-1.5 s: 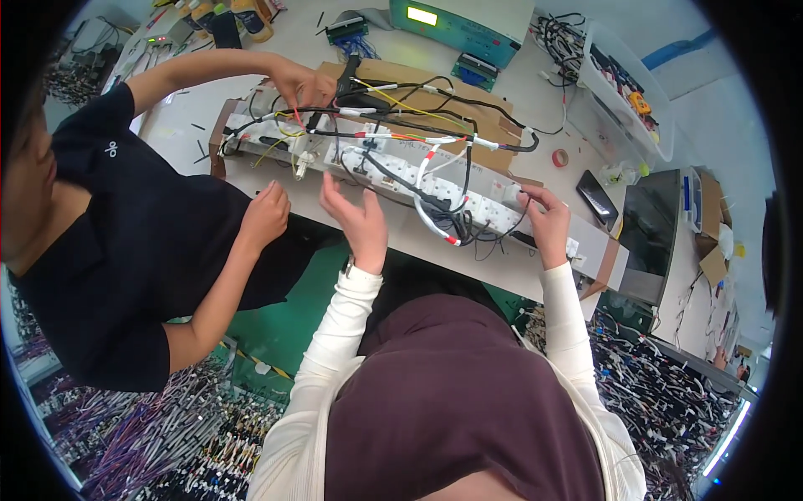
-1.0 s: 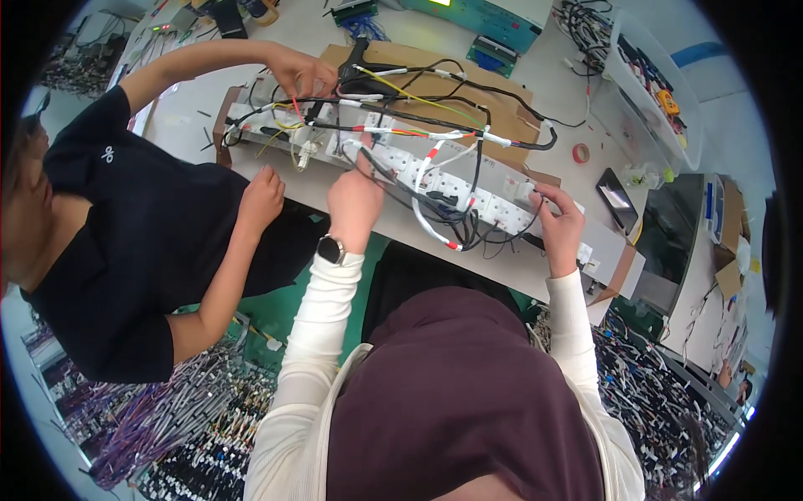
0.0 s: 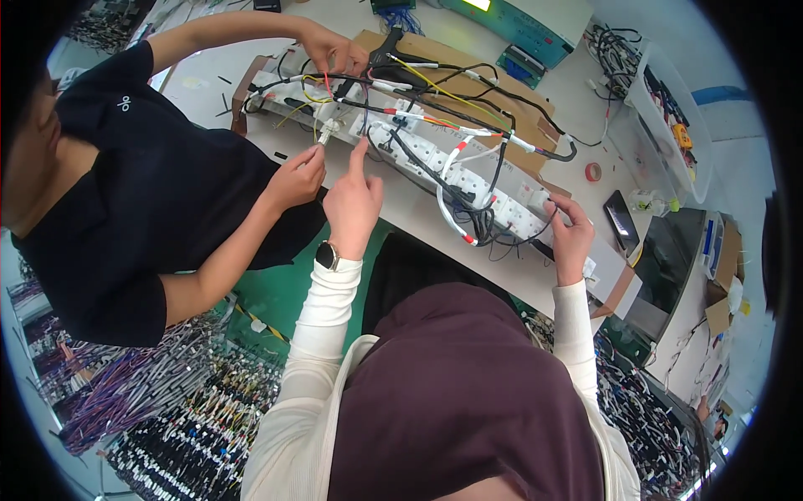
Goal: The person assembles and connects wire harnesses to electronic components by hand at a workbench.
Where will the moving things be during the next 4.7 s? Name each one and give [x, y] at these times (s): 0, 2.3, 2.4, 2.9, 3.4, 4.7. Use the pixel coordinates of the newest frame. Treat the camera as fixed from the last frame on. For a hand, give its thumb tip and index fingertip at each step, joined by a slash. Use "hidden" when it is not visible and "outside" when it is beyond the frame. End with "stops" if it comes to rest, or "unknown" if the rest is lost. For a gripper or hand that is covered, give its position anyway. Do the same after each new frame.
left hand: [369, 179]/[359, 143] [396, 163]/[392, 161] [400, 165]/[392, 161] [400, 154]/[391, 153] [396, 163]/[397, 157] [449, 168]/[440, 150]

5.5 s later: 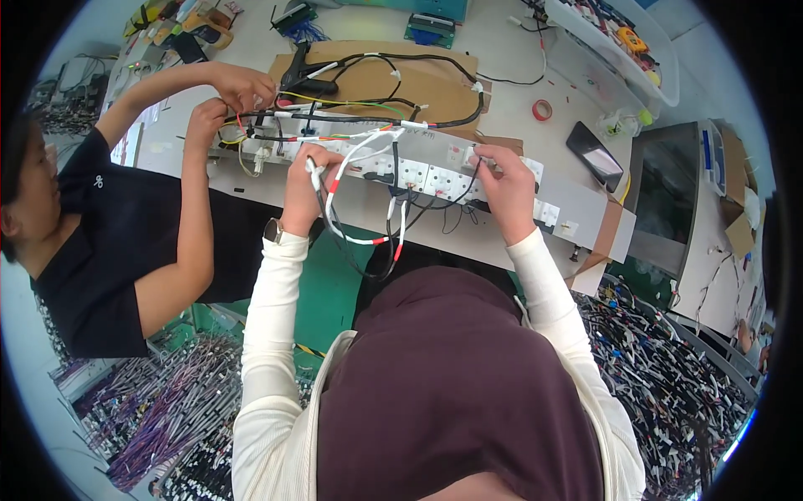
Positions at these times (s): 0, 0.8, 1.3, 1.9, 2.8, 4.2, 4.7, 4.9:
left hand: [340, 168]/[341, 162] [311, 210]/[285, 194] [420, 213]/[412, 210] [440, 202]/[427, 213] [409, 189]/[398, 190] [354, 169]/[341, 168] [361, 168]/[359, 180] [358, 181]/[362, 185]

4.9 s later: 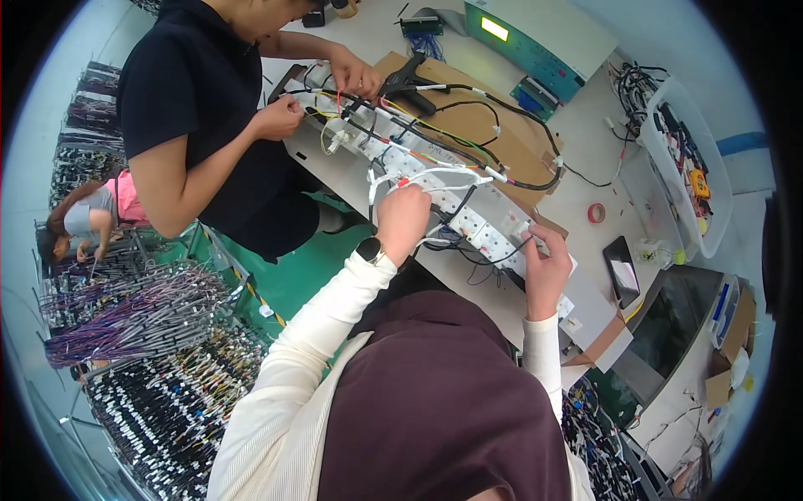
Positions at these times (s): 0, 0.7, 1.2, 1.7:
black and white wire harness: [437, 170] [447, 183] [448, 193] [456, 194]
left hand: [418, 203]/[419, 207] [373, 153]/[383, 139] [379, 162]/[394, 141] [371, 178]/[371, 145]

